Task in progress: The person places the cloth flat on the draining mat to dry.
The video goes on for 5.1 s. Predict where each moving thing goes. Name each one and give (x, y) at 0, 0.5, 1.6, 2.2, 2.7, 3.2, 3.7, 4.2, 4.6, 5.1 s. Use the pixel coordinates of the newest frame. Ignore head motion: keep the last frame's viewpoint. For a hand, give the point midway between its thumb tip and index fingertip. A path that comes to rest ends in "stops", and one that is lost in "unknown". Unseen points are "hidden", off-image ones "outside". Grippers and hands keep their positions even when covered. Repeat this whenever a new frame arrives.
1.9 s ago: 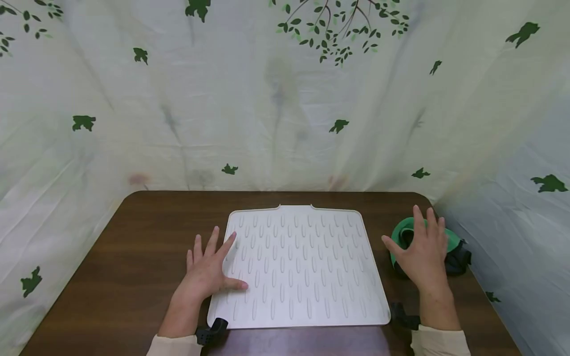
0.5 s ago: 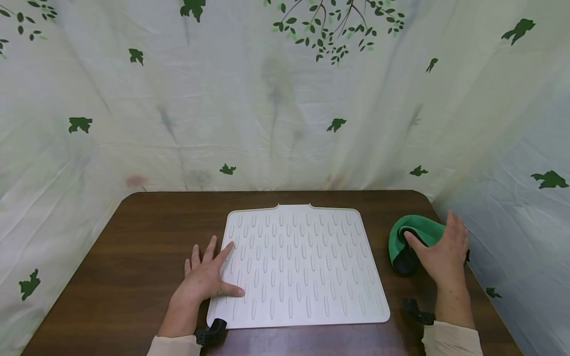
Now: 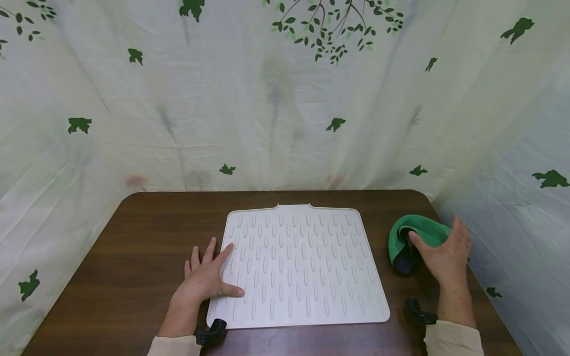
green cloth with black trim: (423, 238) (423, 238) (423, 238) (421, 241) (417, 241) (413, 242) (410, 235) (421, 223) (419, 225) (411, 222)
right hand: (427, 224) (429, 229) (409, 241) (407, 242) (405, 244) (401, 243) (410, 239) (420, 229) (415, 222) (408, 221)

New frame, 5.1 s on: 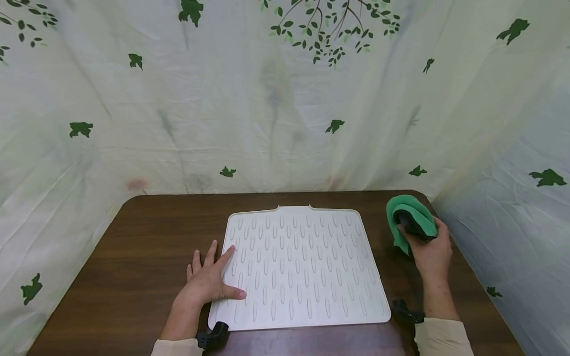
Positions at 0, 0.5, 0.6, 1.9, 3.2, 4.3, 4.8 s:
green cloth with black trim: (411, 222) (404, 222) (403, 222) (382, 222) (368, 229) (355, 232) (349, 234)
right hand: (408, 221) (401, 220) (401, 220) (384, 220) (373, 221) (358, 226) (352, 227)

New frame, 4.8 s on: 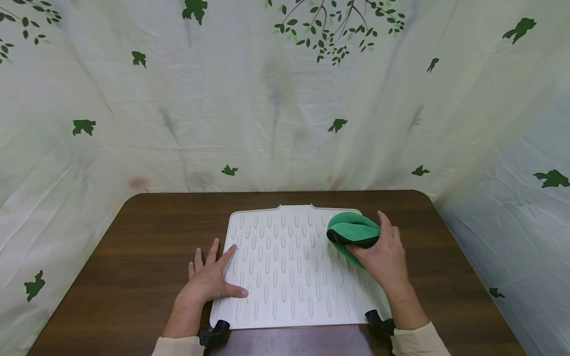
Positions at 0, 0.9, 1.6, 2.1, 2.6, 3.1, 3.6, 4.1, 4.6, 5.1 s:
green cloth with black trim: (352, 233) (339, 237) (332, 241) (325, 244) (319, 248) (314, 252) (312, 256) (313, 260) stops
right hand: (355, 227) (341, 231) (334, 235) (327, 238) (321, 242) (315, 244) (307, 246) (309, 248) (326, 236) (320, 236)

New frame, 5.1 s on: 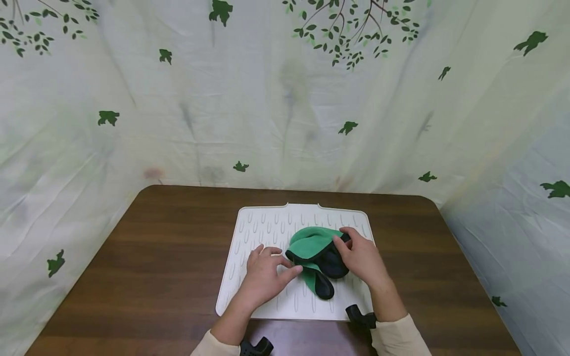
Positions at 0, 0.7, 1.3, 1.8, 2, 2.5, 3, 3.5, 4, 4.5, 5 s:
green cloth with black trim: (318, 258) (318, 257) (309, 252) (307, 250) (307, 251) (307, 250) (308, 248) (311, 251) (310, 254) stops
left hand: (288, 269) (281, 257) (266, 245) (262, 245) (261, 242) (264, 256) (251, 236) (252, 256) (254, 238) (259, 240) (251, 236)
right hand: (328, 234) (331, 229) (340, 224) (337, 228) (336, 231) (329, 233) (344, 225) (352, 230) (349, 231) (345, 230) (349, 227)

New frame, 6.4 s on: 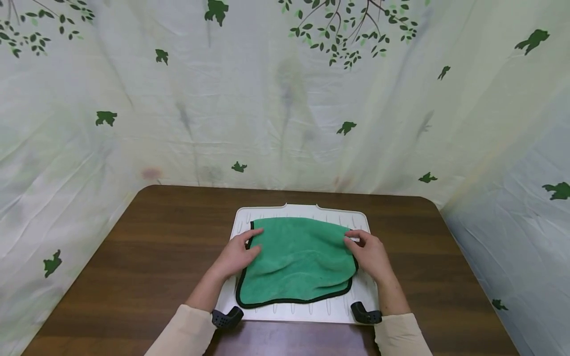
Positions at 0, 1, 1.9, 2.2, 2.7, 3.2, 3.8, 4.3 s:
left hand: (254, 236) (253, 218) (249, 233) (250, 249) (246, 267) (242, 277) (242, 277) (248, 277)
right hand: (336, 236) (336, 223) (332, 231) (333, 253) (342, 273) (344, 279) (347, 280) (340, 285)

